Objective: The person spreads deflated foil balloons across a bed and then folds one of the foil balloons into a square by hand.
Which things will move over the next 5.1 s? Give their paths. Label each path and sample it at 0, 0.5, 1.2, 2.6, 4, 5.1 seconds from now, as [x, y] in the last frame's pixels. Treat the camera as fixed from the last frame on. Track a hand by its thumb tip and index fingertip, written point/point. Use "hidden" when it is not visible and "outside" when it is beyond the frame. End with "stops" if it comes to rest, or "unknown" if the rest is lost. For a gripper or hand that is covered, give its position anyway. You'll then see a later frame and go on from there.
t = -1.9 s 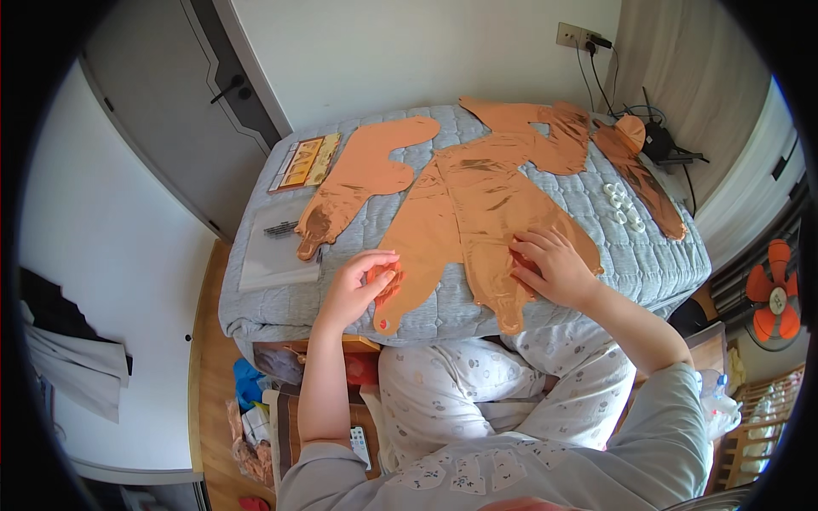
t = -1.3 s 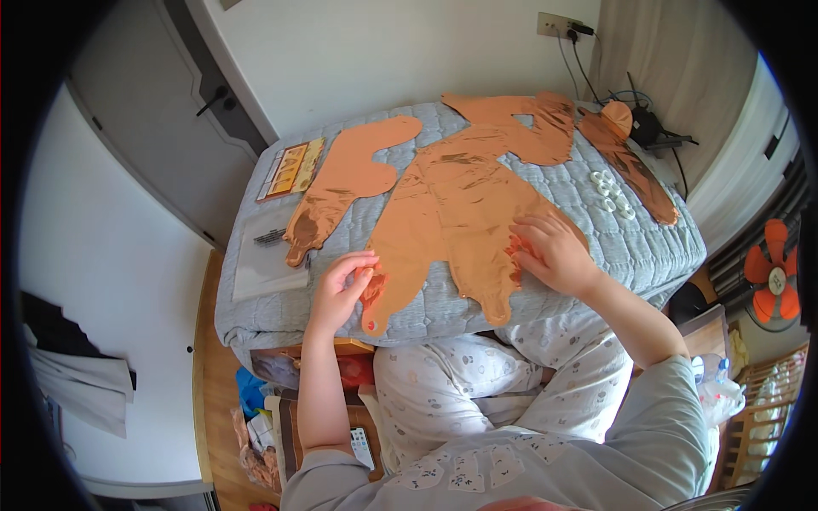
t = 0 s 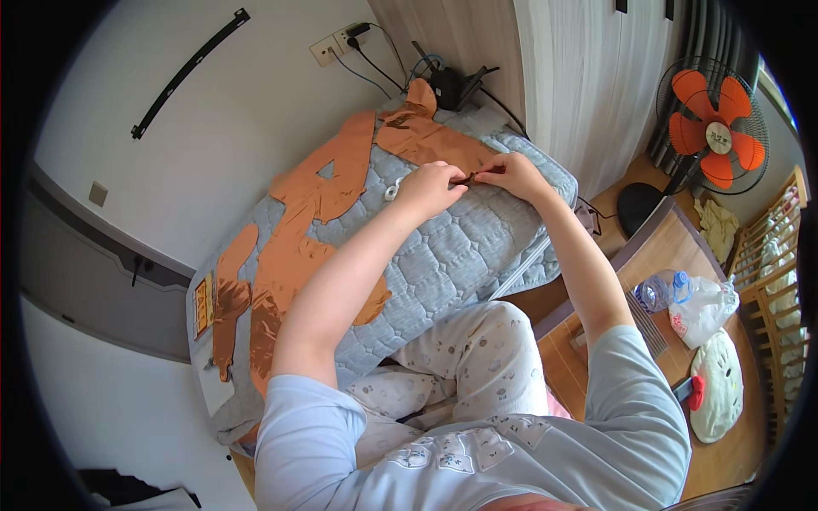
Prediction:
copper foil letter L balloon: [435, 143] [443, 142] [447, 142] [442, 140] [426, 139] outside
left hand: [462, 189]/[460, 178] [470, 193]/[466, 176] [474, 186]/[471, 182] [470, 177]/[463, 164] [470, 177]/[466, 166] [482, 188]/[466, 167]

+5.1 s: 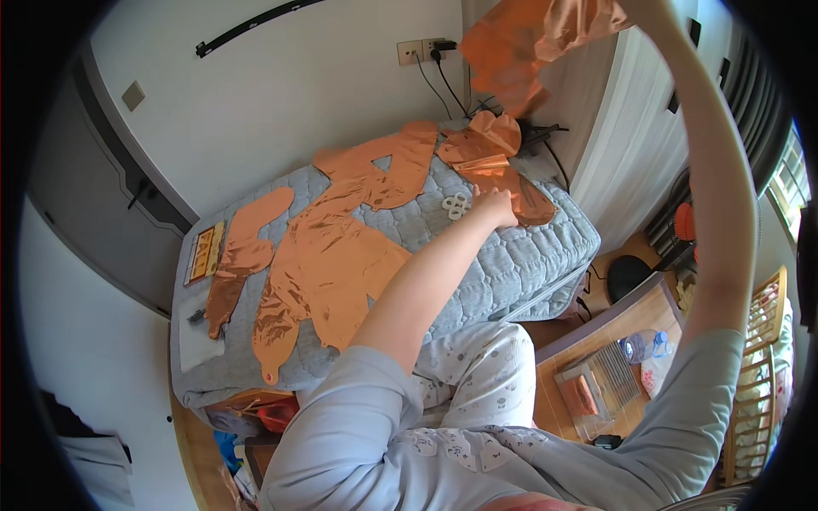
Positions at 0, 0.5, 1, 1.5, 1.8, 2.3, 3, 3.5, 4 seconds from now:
copper foil letter L balloon: [537, 36] [551, 92] [423, 171] [310, 260] [315, 268] [318, 282] [311, 289] [289, 285] [304, 192]
left hand: [514, 223]/[503, 201] [381, 227]/[379, 213] [283, 256]/[284, 248] [289, 254]/[285, 239] [309, 275]/[308, 250] [309, 279]/[306, 244] [296, 271]/[301, 265] [278, 262]/[281, 254] [293, 144]/[295, 137]

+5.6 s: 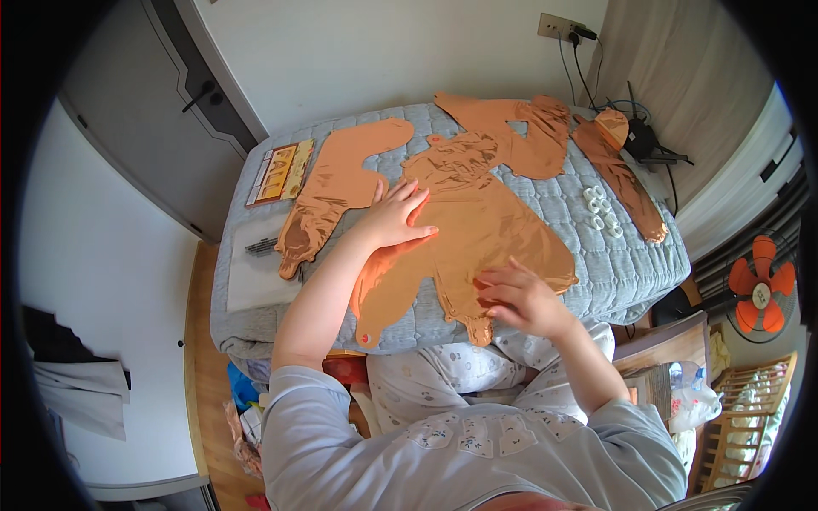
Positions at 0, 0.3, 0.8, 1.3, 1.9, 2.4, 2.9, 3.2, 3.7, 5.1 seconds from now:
left hand: [432, 232]/[423, 190] [430, 233]/[417, 190] [423, 223]/[416, 184] [414, 265]/[411, 204] [430, 238]/[423, 196] [428, 243]/[425, 201] [430, 249]/[426, 201] [429, 246]/[425, 198] [430, 246]/[420, 195] [428, 233]/[422, 186]
right hand: [491, 313]/[486, 295] [518, 247]/[512, 236] [519, 217]/[510, 207] [518, 230]/[507, 217] [516, 232]/[505, 217] [516, 226]/[503, 215] [520, 225]/[508, 214] stops

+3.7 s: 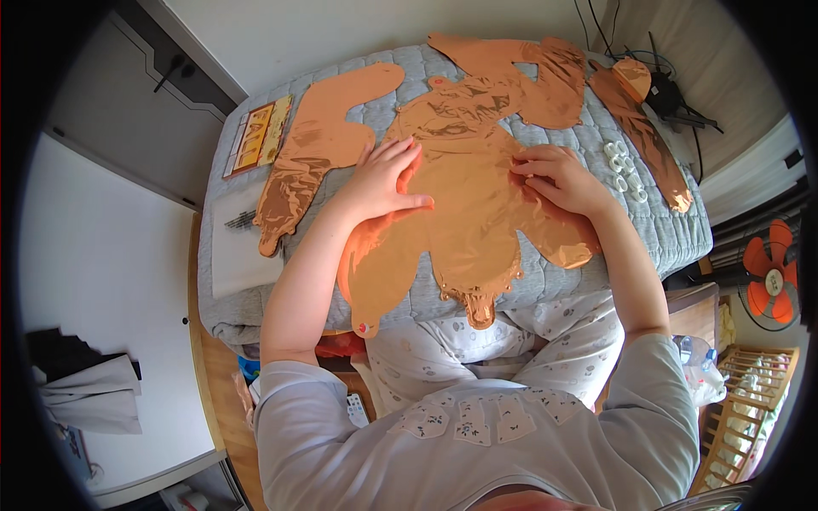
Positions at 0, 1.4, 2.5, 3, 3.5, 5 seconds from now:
copper foil letter L balloon: [468, 192] [468, 192] [468, 192] [468, 192] [479, 186] [442, 182]
right hand: [535, 182]/[519, 169] [535, 175]/[518, 169] [536, 180]/[519, 169] [537, 165]/[525, 156] [513, 74]/[525, 75] [575, 203]/[587, 191]

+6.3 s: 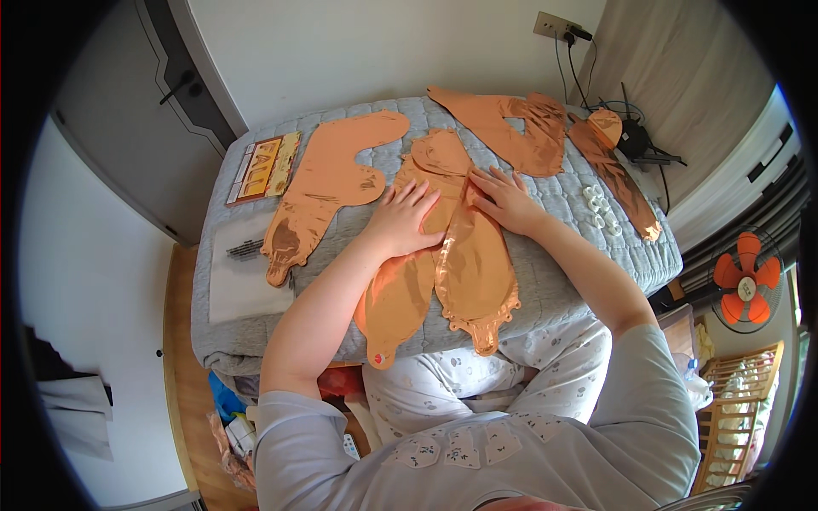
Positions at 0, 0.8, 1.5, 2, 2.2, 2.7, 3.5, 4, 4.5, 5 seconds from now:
copper foil letter L balloon: [455, 215] [455, 215] [455, 215] [451, 207] [444, 211] [438, 215] [445, 204] stops
copper foil letter A balloon: [406, 273] [429, 254] stops
left hand: [439, 236]/[434, 190] [440, 239]/[433, 190] [430, 219]/[422, 183] [459, 157]/[459, 146] [460, 154]/[455, 143] [465, 159]/[452, 140] [487, 267]/[495, 256] [485, 279]/[498, 255] [485, 291]/[503, 258] [507, 353]/[525, 307]
right hand: [476, 203]/[473, 175] [458, 210]/[463, 170] [447, 218]/[458, 172] [441, 223]/[455, 174] [441, 225]/[456, 175] [442, 226]/[458, 177] [442, 219]/[453, 171] [438, 214]/[453, 169] [439, 211]/[453, 166] unknown

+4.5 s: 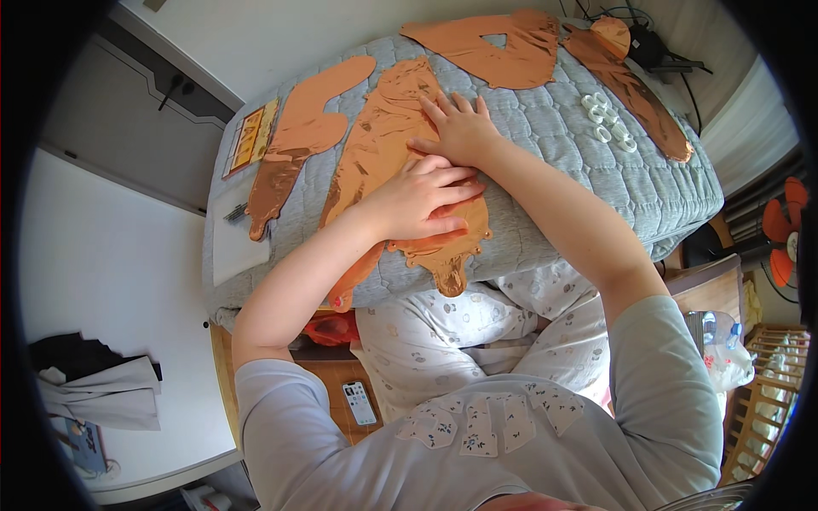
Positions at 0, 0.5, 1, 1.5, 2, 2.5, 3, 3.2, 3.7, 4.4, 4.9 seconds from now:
copper foil letter L balloon: [409, 134] [409, 134] [409, 134] [432, 182] [441, 226] [456, 197] [446, 197] [447, 201] [439, 192] stops
left hand: [461, 225]/[480, 186] [472, 298]/[500, 242] [378, 238]/[391, 209] [387, 208]/[394, 200] [443, 228]/[462, 209] [438, 221]/[419, 177] [435, 216]/[411, 166] [435, 224]/[418, 159] [435, 226]/[401, 130] [435, 256]/[409, 159] [375, 375]/[350, 359]

